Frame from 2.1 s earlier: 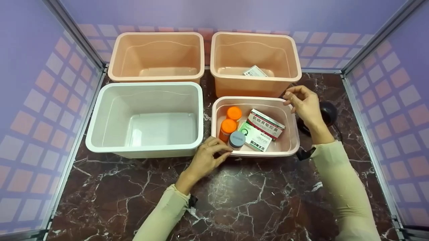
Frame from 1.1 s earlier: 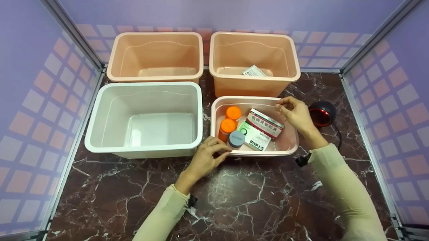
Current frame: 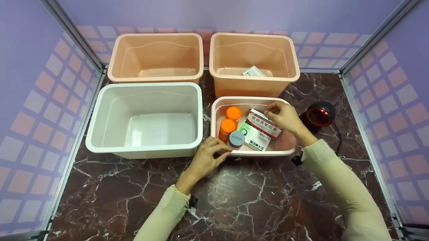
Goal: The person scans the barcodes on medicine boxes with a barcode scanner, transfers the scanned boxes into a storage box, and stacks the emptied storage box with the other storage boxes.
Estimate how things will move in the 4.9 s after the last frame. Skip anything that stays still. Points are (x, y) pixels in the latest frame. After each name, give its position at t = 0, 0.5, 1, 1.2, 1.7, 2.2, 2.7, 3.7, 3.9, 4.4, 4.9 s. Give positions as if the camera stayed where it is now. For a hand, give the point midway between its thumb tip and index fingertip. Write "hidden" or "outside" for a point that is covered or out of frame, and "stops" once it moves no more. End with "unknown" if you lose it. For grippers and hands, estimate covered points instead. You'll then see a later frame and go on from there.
white medicine box with red and green stripes: (264, 124) (263, 124) (262, 127) (262, 126) (262, 126) (261, 124) (262, 120) (270, 115) (272, 114) (282, 113) (294, 112)
right hand: (263, 109) (262, 110) (260, 116) (259, 118) (258, 121) (260, 119) (263, 114) (274, 109) (277, 109) (288, 107) (299, 107)

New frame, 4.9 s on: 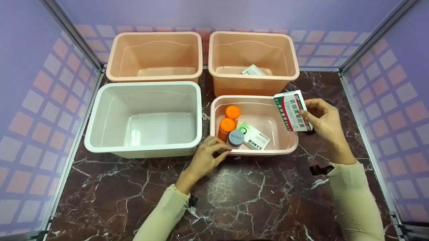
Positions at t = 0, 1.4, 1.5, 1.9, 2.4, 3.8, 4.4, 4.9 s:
white medicine box with red and green stripes: (294, 111) (316, 120) (317, 121) (316, 126) (314, 132) (308, 142) (311, 140) (317, 134)
right hand: (299, 106) (323, 115) (323, 116) (322, 121) (321, 127) (315, 137) (317, 135) (323, 128)

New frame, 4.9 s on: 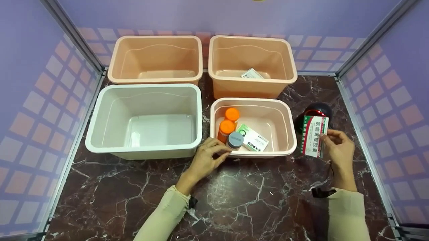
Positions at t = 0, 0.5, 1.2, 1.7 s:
white medicine box with red and green stripes: (314, 136) (317, 124) (313, 107) (310, 94)
right hand: (321, 130) (324, 118) (319, 100) (315, 87)

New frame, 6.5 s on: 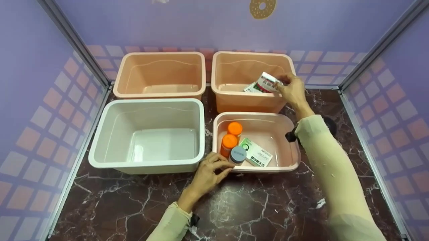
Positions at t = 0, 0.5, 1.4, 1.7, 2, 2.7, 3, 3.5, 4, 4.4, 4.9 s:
right hand: (274, 79) (275, 77) (273, 84) (271, 88) (271, 94) (268, 107) (267, 112) (263, 121) (259, 128) (257, 132) (256, 135)

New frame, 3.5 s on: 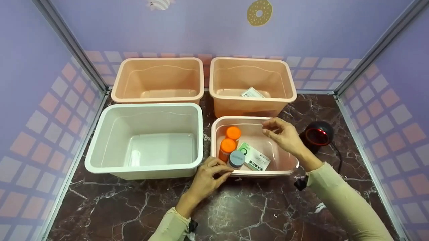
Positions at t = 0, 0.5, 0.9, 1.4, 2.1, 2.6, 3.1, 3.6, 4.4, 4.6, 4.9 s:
right hand: (261, 126) (257, 133) (255, 136) (254, 140) (254, 145) (254, 148) (254, 147) (254, 148) (255, 146) (256, 145) (258, 142)

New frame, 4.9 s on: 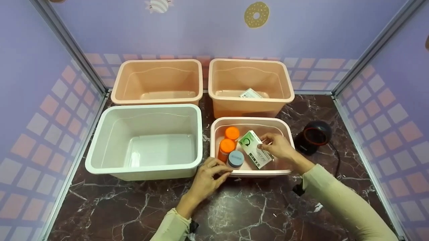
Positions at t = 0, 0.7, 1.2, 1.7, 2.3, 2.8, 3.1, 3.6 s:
white and light green medicine box: (256, 149) (258, 141) (266, 135) (275, 134) (286, 133) (296, 136) (303, 137) (312, 140)
right hand: (256, 142) (261, 135) (268, 128) (277, 126) (288, 125) (299, 127) (306, 129) (315, 132)

